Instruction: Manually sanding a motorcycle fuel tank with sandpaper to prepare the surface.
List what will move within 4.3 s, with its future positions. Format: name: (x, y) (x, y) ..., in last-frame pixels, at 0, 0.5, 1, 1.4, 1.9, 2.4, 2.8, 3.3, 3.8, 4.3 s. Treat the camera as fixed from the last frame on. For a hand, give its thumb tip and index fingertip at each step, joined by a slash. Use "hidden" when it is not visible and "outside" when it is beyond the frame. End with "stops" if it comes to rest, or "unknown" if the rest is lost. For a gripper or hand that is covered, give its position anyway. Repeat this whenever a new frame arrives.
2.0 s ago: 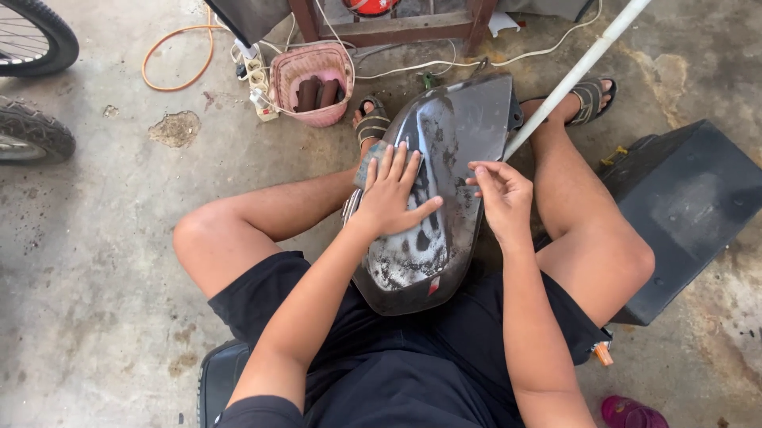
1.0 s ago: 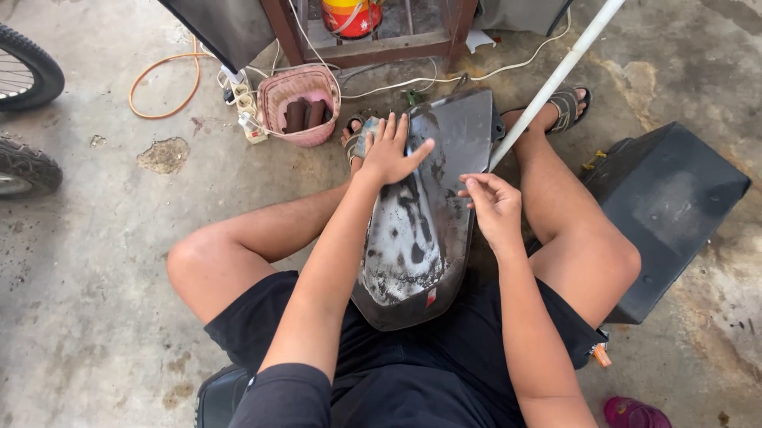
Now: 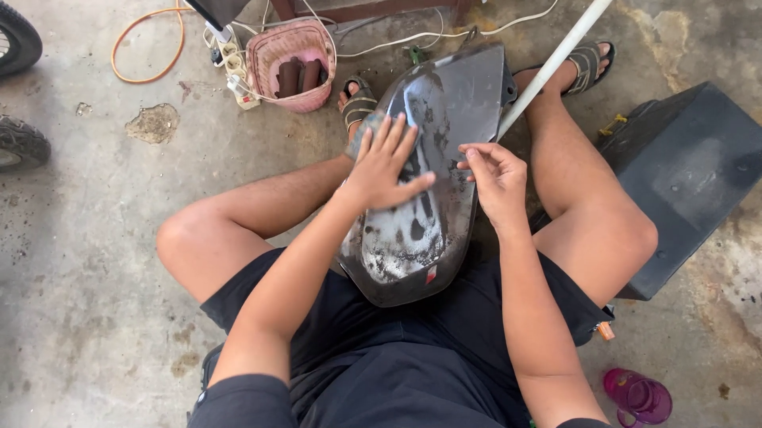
grey sandpaper piece: (368, 134) (370, 161) (374, 103) (370, 172) (360, 191) (362, 125) (361, 151) (368, 179) (363, 189) (361, 167)
left hand: (440, 179)/(416, 128) (447, 212)/(419, 154) (451, 135)/(419, 90) (444, 222)/(420, 164) (435, 243)/(407, 182) (441, 159)/(406, 110) (439, 193)/(406, 140) (452, 225)/(417, 168) (445, 243)/(410, 180) (447, 207)/(408, 152)

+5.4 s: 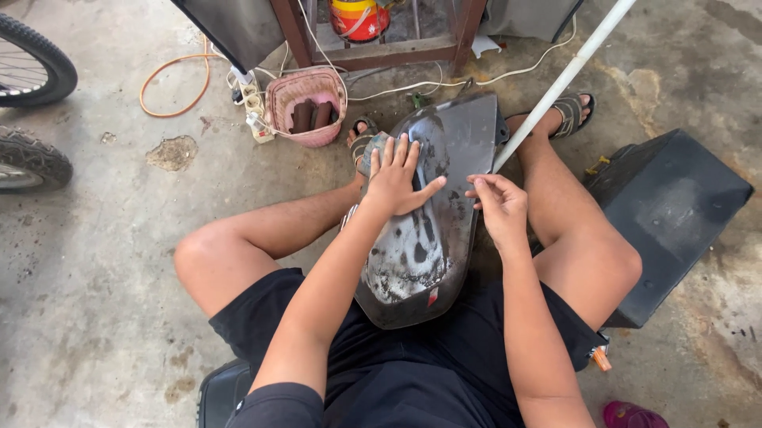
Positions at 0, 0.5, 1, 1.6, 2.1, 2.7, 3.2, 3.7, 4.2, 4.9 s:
grey sandpaper piece: (376, 152) (373, 151) (376, 184) (380, 197) (375, 196) (375, 201) (368, 166) (371, 149) (366, 198) (368, 181)
left hand: (445, 184)/(415, 145) (440, 181)/(413, 144) (441, 229)/(420, 182) (442, 252)/(425, 200) (441, 252)/(418, 198) (438, 256)/(422, 207) (423, 213)/(410, 166) (426, 188)/(410, 149) (420, 228)/(404, 218) (406, 200)/(401, 178)

